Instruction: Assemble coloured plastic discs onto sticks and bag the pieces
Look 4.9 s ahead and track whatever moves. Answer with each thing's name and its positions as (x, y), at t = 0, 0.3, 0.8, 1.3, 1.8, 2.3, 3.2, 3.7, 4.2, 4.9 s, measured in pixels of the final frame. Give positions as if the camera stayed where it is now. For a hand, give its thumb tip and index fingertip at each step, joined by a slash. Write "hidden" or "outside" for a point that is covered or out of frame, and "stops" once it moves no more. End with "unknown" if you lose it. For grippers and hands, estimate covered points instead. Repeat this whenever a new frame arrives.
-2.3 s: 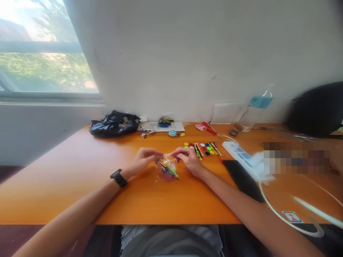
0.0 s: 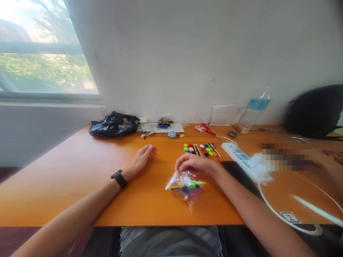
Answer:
clear plastic bag of coloured pieces: (186, 188) (164, 126) stops
green plastic disc: (186, 148) (186, 148) (186, 148) (186, 148) (186, 149) (177, 154) (168, 161) stops
blue plastic disc: (188, 152) (188, 152) (188, 152) (188, 152) (187, 154) (179, 159) (169, 167) stops
bunch of coloured plastic sticks: (198, 151) (198, 151) (198, 151) (198, 151) (198, 151) (198, 151) (198, 151) (198, 151) (179, 162) (180, 160)
left hand: (153, 145)/(156, 151) (153, 145)/(157, 150) (159, 153)/(159, 152) (163, 163)/(167, 159) (163, 164)/(168, 161) (164, 163)/(167, 156) (167, 171)/(171, 154) (168, 172)/(172, 154) (168, 173)/(172, 155) (167, 170)/(172, 155)
right hand: (180, 168)/(178, 169) (186, 138)/(182, 137) (174, 153)/(172, 153) (169, 167)/(165, 157) (180, 153)/(186, 143) (171, 158)/(177, 147) (185, 152)/(193, 154) (184, 152)/(190, 155) (178, 151)/(179, 153) (179, 159)/(178, 158)

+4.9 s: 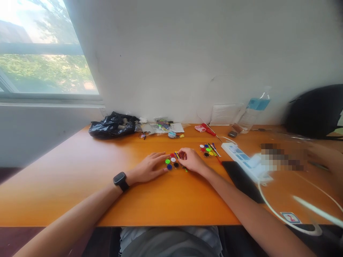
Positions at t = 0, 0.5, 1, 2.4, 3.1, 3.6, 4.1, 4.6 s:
left hand: (167, 170)/(172, 156) (167, 167)/(168, 158) (167, 169)/(167, 164) (167, 172)/(171, 162) (167, 170)/(171, 161) (167, 165)/(171, 161) (164, 161)/(166, 156) (159, 157)/(162, 155)
right hand: (179, 159)/(178, 158) (175, 160)/(174, 161) (169, 162)/(170, 162) (172, 161)/(171, 163) (173, 162)/(173, 163) (182, 156)/(182, 156) (181, 157)/(181, 159) (181, 157)/(181, 159)

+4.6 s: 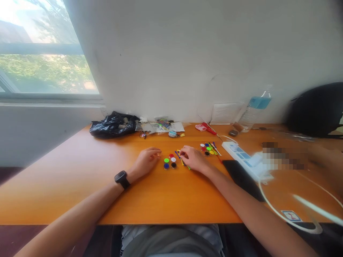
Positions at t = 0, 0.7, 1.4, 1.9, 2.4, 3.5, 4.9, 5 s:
green plastic disc: (166, 161) (166, 160) (166, 159) (167, 152) stops
blue plastic disc: (166, 166) hidden hidden hidden (166, 159) (167, 156) stops
black plastic disc: (174, 165) (174, 165) (174, 165) (174, 165) (173, 162) (171, 156) stops
yellow plastic stick: (181, 159) (181, 159) (179, 156) (178, 157) (175, 159) (181, 148) (175, 163) (176, 162)
bunch of coloured plastic sticks: (183, 160) (186, 152) stops
left hand: (160, 156)/(163, 154) (167, 166)/(173, 165) (173, 175)/(173, 177) (172, 171)/(174, 172) (168, 168)/(169, 170) (169, 168)/(172, 165) (169, 163)/(170, 163) (169, 162)/(169, 164)
right hand: (182, 156)/(181, 158) (181, 151)/(182, 153) (177, 149)/(178, 150) (175, 156)/(177, 156) (172, 158)/(175, 159) (181, 149)/(181, 148) (175, 164)/(174, 162) (175, 164)/(174, 164)

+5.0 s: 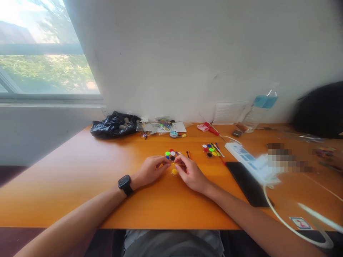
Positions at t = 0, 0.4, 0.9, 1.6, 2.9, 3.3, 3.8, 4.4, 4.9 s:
left hand: (169, 165)/(170, 166) (168, 164)/(168, 166) (167, 164)/(166, 167) (167, 163)/(168, 164) (168, 163)/(170, 161) (167, 163)/(170, 161) (167, 166)/(169, 167) (170, 169)/(171, 162) (171, 173)/(175, 164)

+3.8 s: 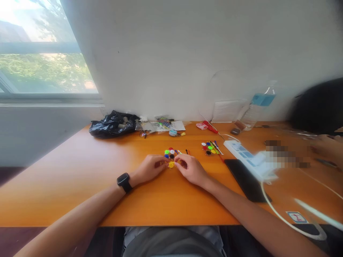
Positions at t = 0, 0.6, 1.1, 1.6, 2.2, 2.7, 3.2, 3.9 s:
left hand: (167, 164)/(169, 165) (170, 167)/(171, 160) (171, 170)/(175, 162) (170, 170)/(173, 168) (170, 172)/(174, 169) (169, 172)/(173, 169) (170, 173)/(172, 172) (169, 166)/(171, 156)

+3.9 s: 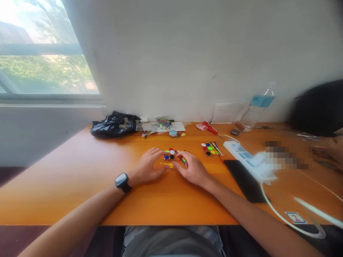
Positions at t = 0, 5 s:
right hand: (174, 163)/(176, 159) (181, 154)/(182, 162)

